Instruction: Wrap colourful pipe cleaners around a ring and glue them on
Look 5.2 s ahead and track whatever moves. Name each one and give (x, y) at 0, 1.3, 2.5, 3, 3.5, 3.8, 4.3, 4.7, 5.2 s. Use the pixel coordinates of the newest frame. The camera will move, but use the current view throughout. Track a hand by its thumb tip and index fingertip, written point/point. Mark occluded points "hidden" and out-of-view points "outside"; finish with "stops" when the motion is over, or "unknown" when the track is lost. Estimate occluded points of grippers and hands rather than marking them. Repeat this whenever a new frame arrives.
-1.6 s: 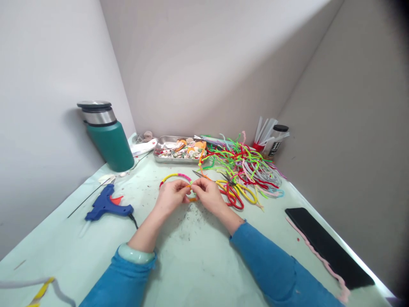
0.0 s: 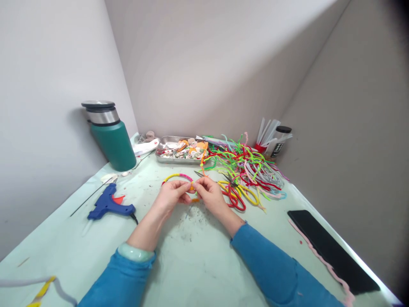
multicoloured pipe-cleaner-wrapped ring: (177, 176) (178, 176) (186, 178) (187, 180) (189, 178) (190, 177) (192, 172) (193, 170) (190, 174)
small orange pipe cleaner coil: (192, 187) (158, 179) (168, 175) (177, 177) (180, 177) (181, 177) (176, 173) stops
left hand: (194, 184)/(193, 187) (161, 177)/(159, 179) (174, 175)/(170, 177) (177, 178)/(177, 178) (181, 177)/(180, 177) (183, 181)/(182, 175) (178, 174)/(177, 171) stops
right hand: (194, 184)/(196, 188) (186, 203)/(188, 203) (201, 182)/(197, 182) (199, 185)/(196, 185) (202, 184)/(198, 182) (203, 184)/(199, 182) (207, 180)/(204, 178) (209, 178)/(206, 177) (205, 181)/(202, 181)

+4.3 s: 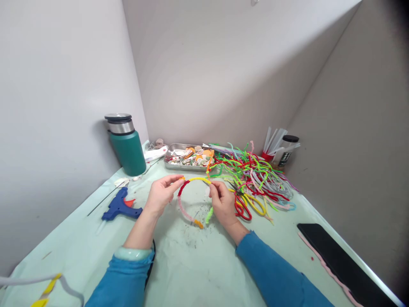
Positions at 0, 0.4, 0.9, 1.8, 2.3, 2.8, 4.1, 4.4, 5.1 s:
multicoloured pipe-cleaner-wrapped ring: (198, 179) (199, 177) (197, 180) (195, 185) (197, 196) (122, 189) (170, 171) (168, 175) (168, 176)
small orange pipe cleaner coil: (183, 179) (186, 180) (184, 180) (187, 184) (155, 186) (103, 190) (161, 172) (164, 172) (166, 171)
blue hot glue gun: (119, 205) (119, 205) (119, 205) (119, 205) (119, 205) (123, 211) (189, 185) stops
left hand: (185, 180)/(184, 177) (189, 183)/(187, 179) (186, 182)/(185, 178) (188, 186)/(190, 186) (184, 195)/(190, 198) (103, 193)/(111, 191) (160, 170)/(163, 170) (161, 171)/(164, 173) (164, 172)/(168, 173)
right hand: (212, 187)/(210, 186) (214, 185)/(212, 184) (210, 188)/(208, 188) (207, 190)/(204, 190) (155, 166)/(160, 171) (120, 219)/(120, 208) (183, 192)/(178, 197) (185, 191)/(180, 203) (185, 191)/(182, 203)

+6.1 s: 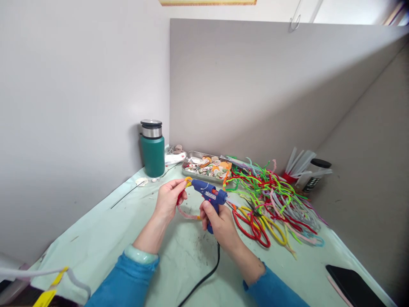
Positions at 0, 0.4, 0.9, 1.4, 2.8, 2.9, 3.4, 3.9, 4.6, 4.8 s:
multicoloured pipe-cleaner-wrapped ring: (189, 185) (189, 185) (189, 185) (189, 185) (191, 183) (190, 183) (190, 183) (190, 183) (177, 172) (145, 158)
small orange pipe cleaner coil: (189, 180) (188, 179) (188, 179) (188, 179) (189, 180) (188, 179) (188, 179) (188, 179) (166, 170) (131, 157)
blue hot glue gun: (210, 194) (210, 194) (209, 194) (210, 194) (213, 193) (212, 193) (212, 193) (212, 194) (207, 194) (175, 204)
left hand: (187, 180)/(188, 181) (187, 181)/(188, 182) (187, 181)/(188, 182) (187, 180)/(189, 181) (188, 181)/(189, 182) (187, 181)/(189, 182) (187, 181)/(188, 182) (187, 180)/(188, 181) (166, 172)/(166, 171) (131, 161)/(133, 159)
right hand: (205, 202)/(200, 214) (204, 202)/(200, 215) (204, 202)/(201, 219) (203, 203)/(200, 219) (205, 201)/(203, 217) (205, 201)/(203, 217) (205, 202)/(204, 218) (205, 201)/(203, 218) (202, 202)/(202, 202) (182, 211)/(184, 201)

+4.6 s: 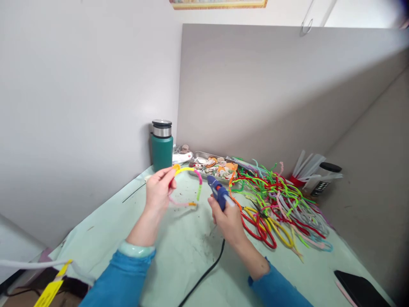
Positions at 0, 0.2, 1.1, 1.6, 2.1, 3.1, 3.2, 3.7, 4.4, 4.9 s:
multicoloured pipe-cleaner-wrapped ring: (187, 170) (159, 155) (200, 173) (217, 193) (218, 194) (219, 192) (219, 192) (220, 191) (218, 195) (221, 191)
small orange pipe cleaner coil: (176, 168) (147, 154) (191, 168) (212, 188) (214, 189) (213, 189) (213, 189) (214, 190) (216, 194) (220, 190)
blue hot glue gun: (219, 191) (187, 198) (172, 198) stops
left hand: (177, 170)/(177, 169) (147, 158)/(147, 156) (191, 170)/(191, 170) (215, 188)/(212, 189) (214, 192)/(214, 191) (212, 191)/(212, 191) (212, 192)/(213, 191) (214, 194)/(213, 191) (214, 196)/(215, 196) (219, 195)/(216, 185)
right hand: (210, 199)/(210, 200) (190, 208)/(192, 198) (223, 183)/(214, 184) (226, 193)/(224, 199) (227, 193)/(225, 200) (228, 192)/(224, 198) (228, 192)/(224, 198) (230, 191)/(226, 197) (224, 199)/(217, 194) (230, 195)/(225, 190)

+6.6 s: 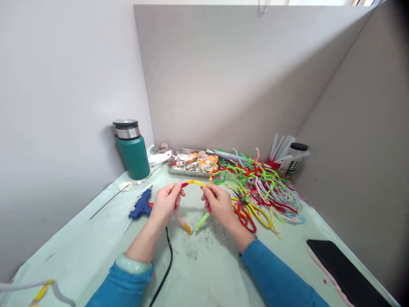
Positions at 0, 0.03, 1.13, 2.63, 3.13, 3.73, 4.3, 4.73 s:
multicoloured pipe-cleaner-wrapped ring: (194, 182) (194, 182) (200, 194) (196, 199) stops
small orange pipe cleaner coil: (191, 182) (191, 182) (196, 193) hidden hidden hidden hidden hidden
long orange pipe cleaner: (212, 176) (212, 176) (212, 179) (183, 187) (181, 188) (170, 184) (171, 187) (176, 184)
left hand: (183, 183)/(184, 194) (183, 184)/(184, 195) (191, 194)/(190, 202) (188, 187)/(191, 187) (181, 185)/(185, 182) (169, 179)/(170, 179) (167, 179)/(167, 178) (181, 186)/(181, 182)
right hand: (205, 189)/(201, 192) (205, 189)/(201, 192) (218, 191)/(218, 193) (197, 203)/(193, 204) (200, 207)/(199, 211) (207, 196)/(207, 201) (206, 196)/(203, 193) (206, 191)/(203, 187)

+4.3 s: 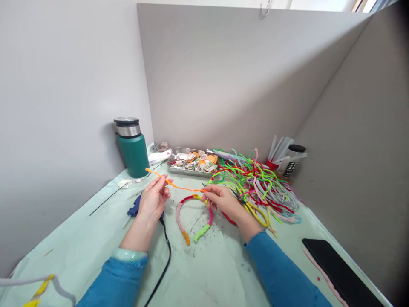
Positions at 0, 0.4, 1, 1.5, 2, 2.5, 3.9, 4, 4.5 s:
long orange pipe cleaner: (171, 184) (177, 182) (176, 185) (181, 184) (179, 185) (182, 183) (193, 191) (192, 192) (186, 199)
red-handled scissors: (228, 214) (228, 214) (228, 214) (228, 214) (225, 208) (209, 210) (205, 212) (206, 211) (222, 207)
left hand: (167, 177)/(167, 176) (181, 184)/(181, 181) (179, 184)/(181, 184) (184, 184)/(185, 184) (180, 186)/(182, 183) (183, 189)/(182, 182) (195, 196)/(196, 194) (194, 195)/(194, 193) (191, 194)/(191, 189)
right hand: (205, 194)/(202, 192) (205, 189)/(203, 186) (220, 180)/(217, 182) (246, 199)/(249, 200) (240, 206)/(241, 195) (216, 208)/(211, 199) (206, 207)/(200, 202) (207, 206)/(202, 200) (233, 199)/(235, 198)

